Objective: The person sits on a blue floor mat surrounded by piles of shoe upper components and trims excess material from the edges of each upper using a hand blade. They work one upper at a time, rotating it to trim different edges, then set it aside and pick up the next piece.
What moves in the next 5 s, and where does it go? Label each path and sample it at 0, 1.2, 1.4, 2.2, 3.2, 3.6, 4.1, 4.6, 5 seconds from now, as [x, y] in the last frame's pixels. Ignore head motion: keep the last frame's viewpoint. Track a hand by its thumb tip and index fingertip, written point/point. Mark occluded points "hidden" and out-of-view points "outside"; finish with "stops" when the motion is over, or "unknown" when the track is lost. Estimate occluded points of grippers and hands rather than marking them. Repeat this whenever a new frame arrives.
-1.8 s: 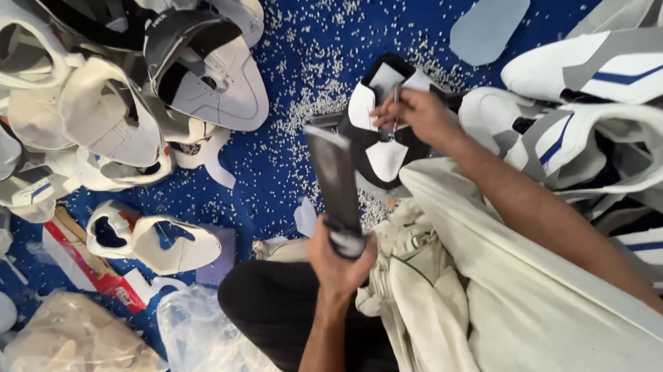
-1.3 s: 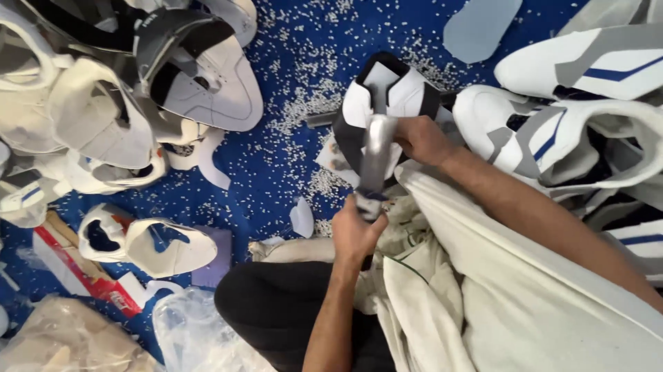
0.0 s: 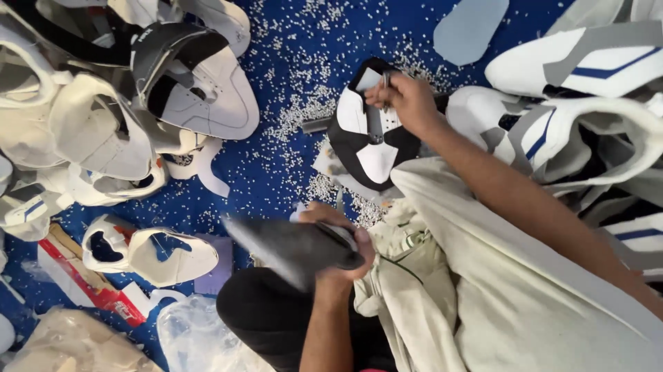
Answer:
flat metal striking bar with wrapped handle: [295, 251] [290, 223] outside [347, 182] [345, 172] [336, 196] [300, 294] [344, 255] [344, 255]
small metal hole punch: [386, 88] [356, 123] [356, 126] hidden hidden [357, 107] [359, 99] [404, 101] [405, 123]
black and white shoe upper: [373, 126] [373, 126] [373, 126] [373, 126] [373, 126] [373, 126] [373, 126] [373, 126] [404, 48]
left hand: [365, 220]/[331, 211] [348, 254]/[323, 250] [342, 342]/[306, 316] [361, 216]/[341, 214] [360, 210]/[340, 201] [362, 205]/[337, 199] [364, 220]/[336, 208] [344, 219]/[319, 207] [345, 62]/[328, 53]
right hand: [383, 90]/[378, 93] [355, 121]/[351, 120] [353, 129]/[349, 130] [361, 132]/[352, 132] [361, 122]/[352, 121] [354, 106]/[352, 105] [355, 100]/[354, 99] [416, 78]/[404, 91] [407, 112]/[396, 126]

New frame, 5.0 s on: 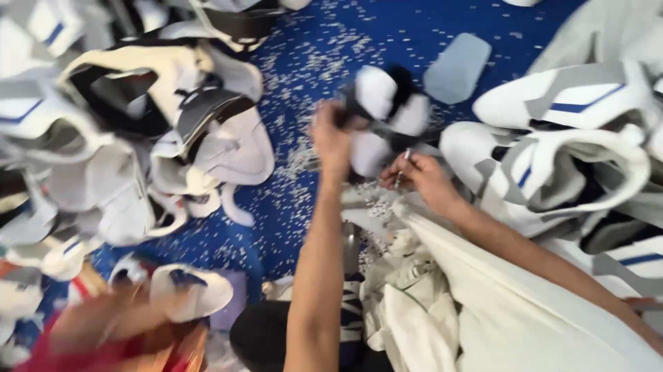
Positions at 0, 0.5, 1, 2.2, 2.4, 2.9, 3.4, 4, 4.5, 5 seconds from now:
flat metal striking bar with wrapped handle: [350, 279] [350, 279] [350, 279] [350, 279] [350, 279] [349, 260] [339, 268] [344, 217] [344, 217] [354, 236]
small metal hole punch: [402, 168] [538, 90] hidden hidden hidden [410, 147] [383, 169] [390, 148] [383, 136] [383, 149]
white and grey shoe upper with blue stripes: [559, 98] [521, 113] [506, 60] [368, 158] [369, 158] [343, 179] stops
left hand: [346, 119]/[332, 112] [318, 255]/[314, 248] [358, 247]/[347, 227] [374, 216]/[383, 195] [385, 223]/[389, 197] [368, 295]/[334, 262] [364, 312]/[331, 275] [378, 259]/[351, 255] [378, 251]/[351, 241] [381, 237]/[358, 229]
right hand: [403, 159]/[394, 171] [521, 89]/[508, 80] [507, 168]/[508, 154] [427, 198]/[400, 176] [409, 192]/[395, 174] [400, 150]/[399, 146] [381, 172]/[379, 173] [383, 154]/[380, 156] [377, 143]/[376, 145] [377, 147]/[371, 146]

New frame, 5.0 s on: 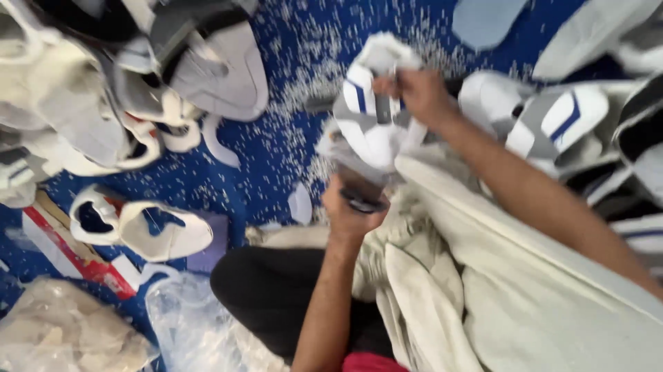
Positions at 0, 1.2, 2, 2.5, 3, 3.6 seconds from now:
flat metal striking bar with wrapped handle: [359, 188] [322, 178] [352, 178] [302, 310] [338, 231] [344, 163]
small metal hole punch: [396, 88] [408, 55] [378, 99] [368, 113] [367, 110] [364, 97]
left hand: [386, 190]/[360, 179] [360, 214]/[336, 209] [371, 215]/[350, 211] [362, 249]/[336, 237] [363, 217]/[342, 213] [364, 201]/[345, 194]
right hand: [388, 85]/[382, 83] [406, 47]/[402, 48] [370, 112]/[364, 108] [364, 113]/[357, 112] [365, 109]/[359, 109] [359, 99]/[354, 96]

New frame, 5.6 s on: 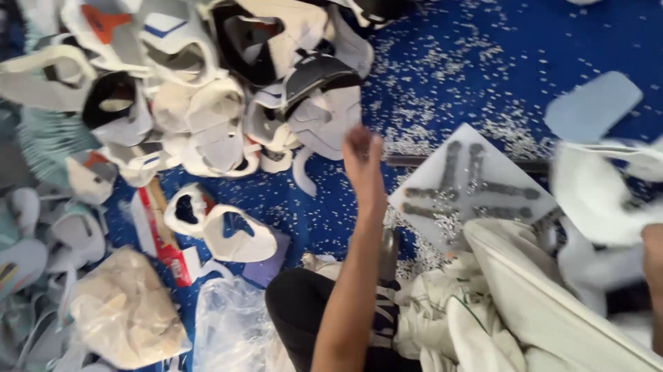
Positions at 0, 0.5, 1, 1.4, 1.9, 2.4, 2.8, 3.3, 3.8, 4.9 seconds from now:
flat metal striking bar with wrapped handle: [385, 289] [385, 289] [385, 289] [385, 289] [385, 289] [385, 289] [385, 289] [385, 289] [396, 274] [400, 230]
small metal hole punch: hidden [506, 202] hidden hidden hidden hidden hidden [499, 163] [480, 171] [485, 158]
white and grey shoe upper with blue stripes: hidden [487, 183] [509, 125] [481, 161] [486, 165] stops
white square cutting board: [468, 191] [468, 191] [468, 191] [468, 191] [480, 201] [486, 195] [486, 195] [476, 202] stops
long dark metal strip: [468, 164] [468, 164] [468, 164] [468, 164] [468, 164] [488, 158] [487, 163] [494, 164] stops
left hand: [374, 139]/[362, 129] [440, 198]/[435, 176] [452, 159]/[467, 138] [450, 215]/[470, 198] [427, 203]/[419, 184] [435, 172]/[424, 161] [440, 173]/[428, 160] [417, 245]/[399, 208] [401, 296]/[377, 252] [430, 283]/[408, 270]

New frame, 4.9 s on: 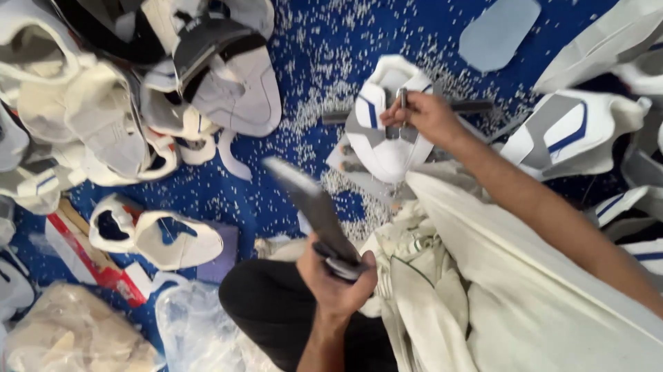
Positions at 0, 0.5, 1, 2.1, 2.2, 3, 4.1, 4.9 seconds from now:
flat metal striking bar with wrapped handle: [316, 217] [369, 173] [375, 169] [361, 169] [327, 183] [328, 195] [279, 346] [357, 176]
small metal hole punch: [403, 107] [406, 114] [402, 114] [417, 73] [410, 76] [377, 111] [375, 107] [380, 114]
left hand: [369, 256]/[345, 249] [387, 215]/[369, 204] [388, 209]/[368, 199] [382, 208]/[364, 202] [374, 224]/[346, 214] [361, 227]/[343, 229] [357, 284]/[309, 267] [373, 213]/[356, 204]
right hand: [397, 108]/[394, 110] [398, 115]/[393, 113] [404, 118]/[394, 115] [408, 78]/[401, 79] [409, 71]/[404, 75] [377, 112]/[371, 114] [374, 117]/[368, 118] [378, 120]/[371, 117]

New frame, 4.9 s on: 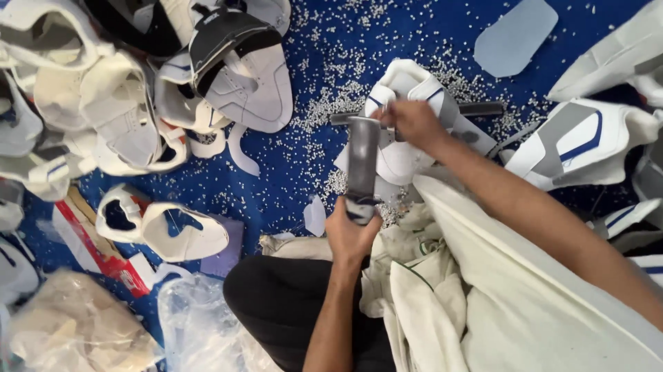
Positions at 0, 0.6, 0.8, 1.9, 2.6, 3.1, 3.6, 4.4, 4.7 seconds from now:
flat metal striking bar with wrapped handle: [362, 173] [345, 185] [333, 235] stops
small metal hole punch: [386, 112] [385, 85] [374, 106] [464, 91] outside [563, 55] [430, 106] [421, 105] [418, 105]
white and grey shoe upper with blue stripes: [604, 54] [604, 54] [604, 54] [604, 54] outside [365, 178] [387, 124] [396, 124] [394, 118]
left hand: [377, 210]/[359, 200] [376, 218]/[349, 215] [371, 202]/[345, 195] [345, 198]/[322, 183] [337, 175]/[336, 171] [361, 175]/[340, 154] [356, 124]/[355, 102] [397, 192]/[409, 169] [385, 203]/[399, 178]
right hand: [384, 117]/[377, 115] [382, 86]/[376, 88] [375, 106]/[368, 106] [462, 93]/[450, 94] outside [395, 174]/[391, 168] [414, 125]/[408, 92] [434, 146]/[413, 135] [413, 116]/[405, 115]

